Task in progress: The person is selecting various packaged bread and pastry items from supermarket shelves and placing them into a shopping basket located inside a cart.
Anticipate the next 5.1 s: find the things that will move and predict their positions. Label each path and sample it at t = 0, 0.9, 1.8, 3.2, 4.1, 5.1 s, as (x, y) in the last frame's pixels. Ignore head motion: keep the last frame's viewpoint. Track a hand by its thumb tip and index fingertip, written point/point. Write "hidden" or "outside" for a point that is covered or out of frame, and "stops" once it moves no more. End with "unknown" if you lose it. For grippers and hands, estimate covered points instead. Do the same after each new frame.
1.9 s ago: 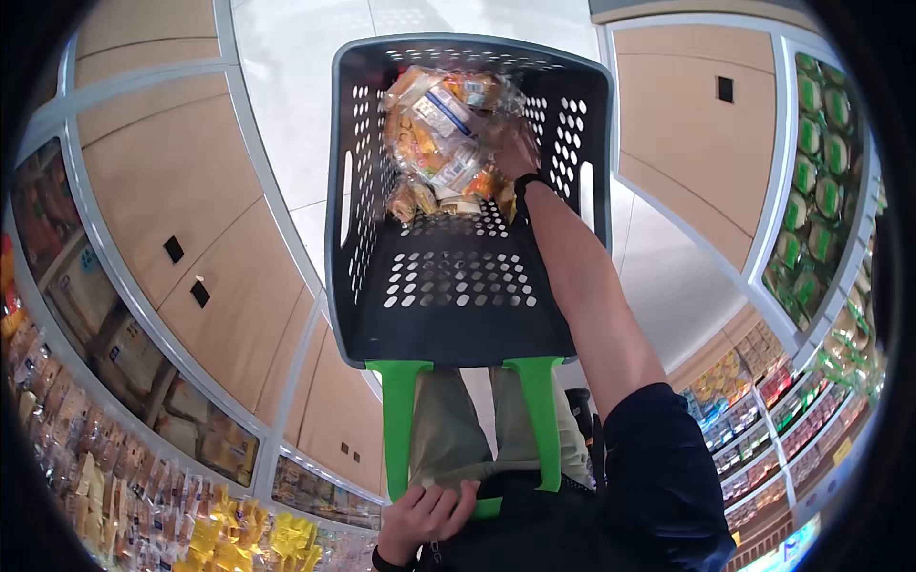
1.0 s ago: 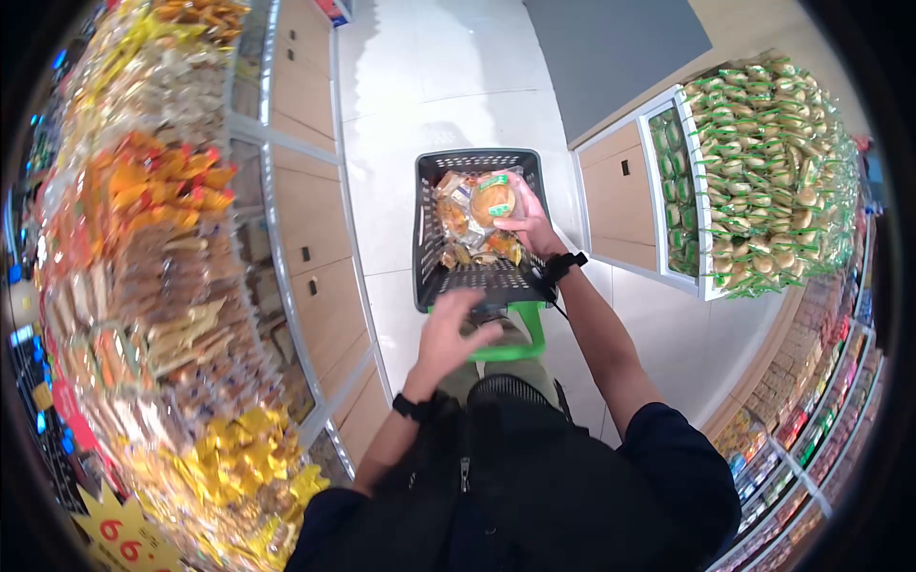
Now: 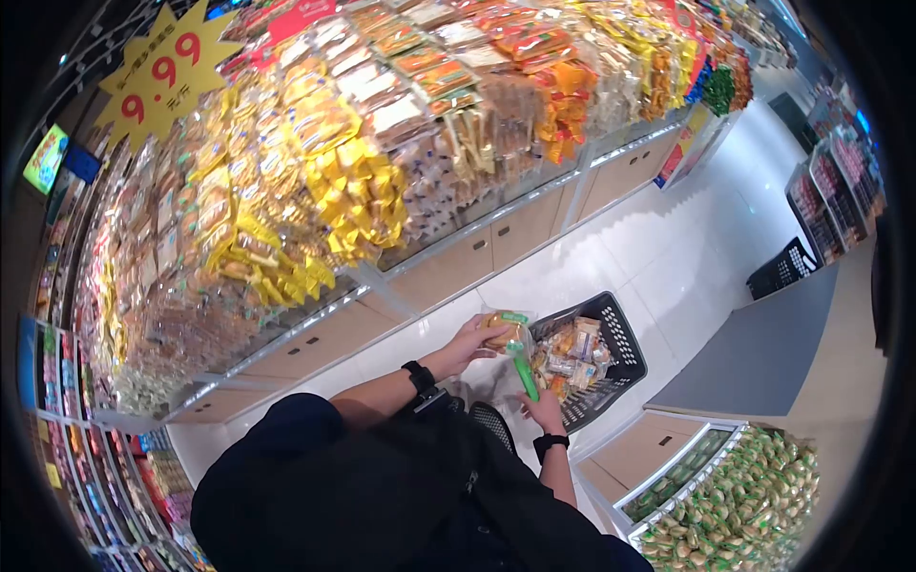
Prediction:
black wheeled shopping basket with green handle: (580, 360) (523, 381) (497, 386) (492, 388) (462, 392) (396, 401)
round bun in clear wrapper with green label: (505, 332) (210, 302) (148, 184) (164, 179) (122, 223) hidden
left hand: (507, 324)/(505, 317) (201, 297)/(207, 289) (135, 180)/(137, 186) (151, 185)/(151, 179) (186, 295)/(186, 278) (300, 431)/(308, 427)
right hand: (519, 390)/(525, 395) (449, 396)/(456, 409) (407, 391)/(419, 398) (400, 382)/(410, 392) (364, 402)/(382, 408) (305, 440)/(313, 437)

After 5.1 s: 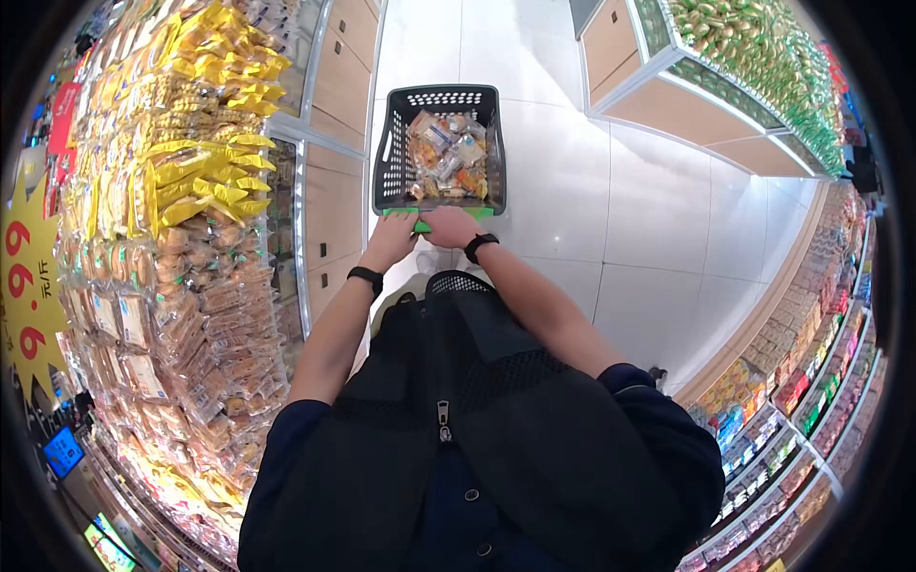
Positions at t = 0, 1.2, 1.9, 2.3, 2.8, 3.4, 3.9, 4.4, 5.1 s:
black wheeled shopping basket with green handle: (439, 153) (398, 72) outside outside outside (425, 9) (433, 28) outside outside
small yellow pastry pack with blue and white label: hidden hidden hidden hidden hidden (434, 46) (429, 67) outside outside
left hand: (414, 233)/(413, 216) (404, 142)/(409, 142) (427, 59)/(432, 60) (433, 36)/(432, 40) (426, 15)/(414, 23) (422, 15)/(411, 17) (409, 22)/(411, 18) outside outside
right hand: (428, 230)/(429, 221) (421, 142)/(422, 140) (441, 60)/(440, 61) (445, 40)/(445, 43) outside/(433, 11) (428, 48)/(430, 54) (428, 66)/(430, 68) outside outside

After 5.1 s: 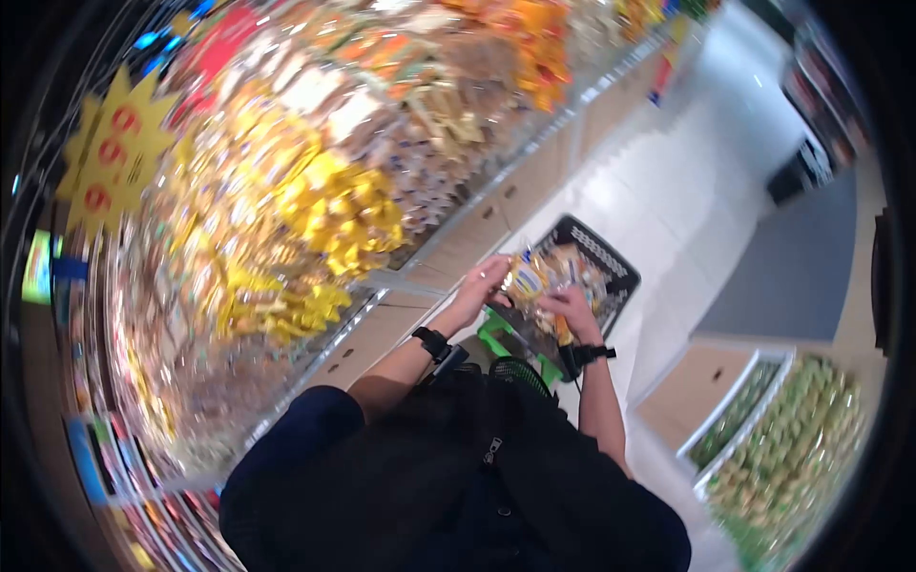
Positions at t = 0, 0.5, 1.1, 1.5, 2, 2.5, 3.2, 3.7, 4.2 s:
black wheeled shopping basket with green handle: (565, 296) (533, 331) (489, 339) (498, 330) (512, 316) (514, 323) (517, 320) (544, 310) (573, 266)
small yellow pastry pack with blue and white label: (525, 279) (385, 311) (209, 275) (217, 246) (217, 244) (230, 239) (230, 239) (230, 239) hidden
left hand: (502, 262)/(513, 260) (356, 317)/(365, 310) (180, 308)/(180, 303) (194, 277)/(181, 278) (212, 266)/(197, 257) (237, 265)/(207, 250) (449, 377)/(469, 357) (490, 346)/(503, 337) (519, 316)/(525, 314)
right hand: (540, 299)/(537, 300) (485, 343)/(489, 336) (473, 342)/(485, 347) (477, 334)/(490, 344) (482, 330)/(493, 342) (487, 334)/(498, 343) (503, 377)/(517, 369) (512, 366)/(526, 360) (543, 334)/(547, 333)

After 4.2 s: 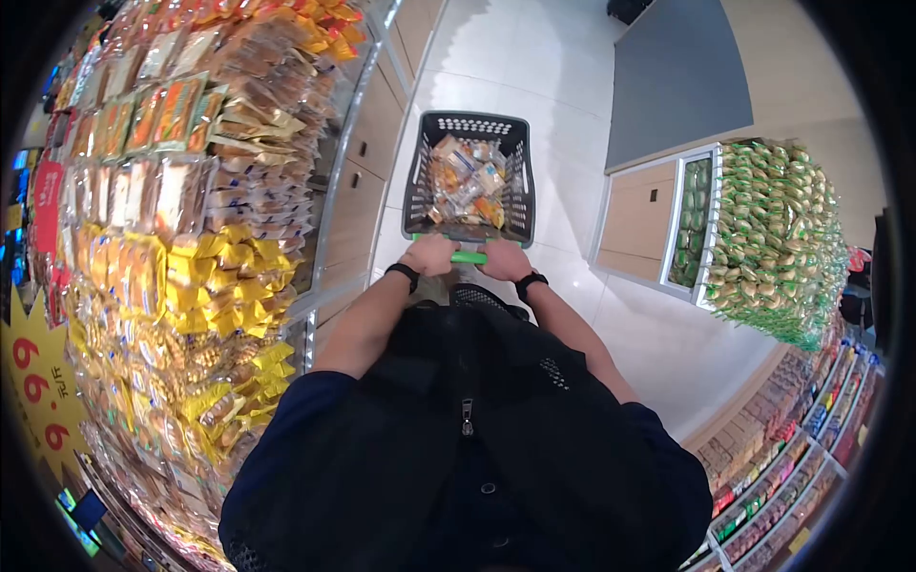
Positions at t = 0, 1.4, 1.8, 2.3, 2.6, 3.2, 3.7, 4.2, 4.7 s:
black wheeled shopping basket with green handle: (469, 180) (514, 10) outside (487, 1) (480, 22) (482, 21) outside outside outside
wrapped toast slice with light blue label: (488, 179) (488, 179) (488, 179) (488, 179) (498, 56) (493, 62) (500, 22) outside (441, 8)
left hand: (447, 258)/(452, 251) (486, 53)/(486, 53) (499, 34)/(485, 33) (485, 31)/(473, 30) (479, 34)/(467, 29) (478, 30)/(468, 24) (487, 16)/(478, 17) outside (441, 11)/(433, 19)
right hand: (479, 259)/(483, 255) (514, 56)/(514, 58) (507, 17)/(505, 32) (493, 44)/(499, 50) (496, 54)/(505, 52) (486, 58)/(494, 60) (501, 14)/(506, 20) outside (471, 24)/(464, 20)

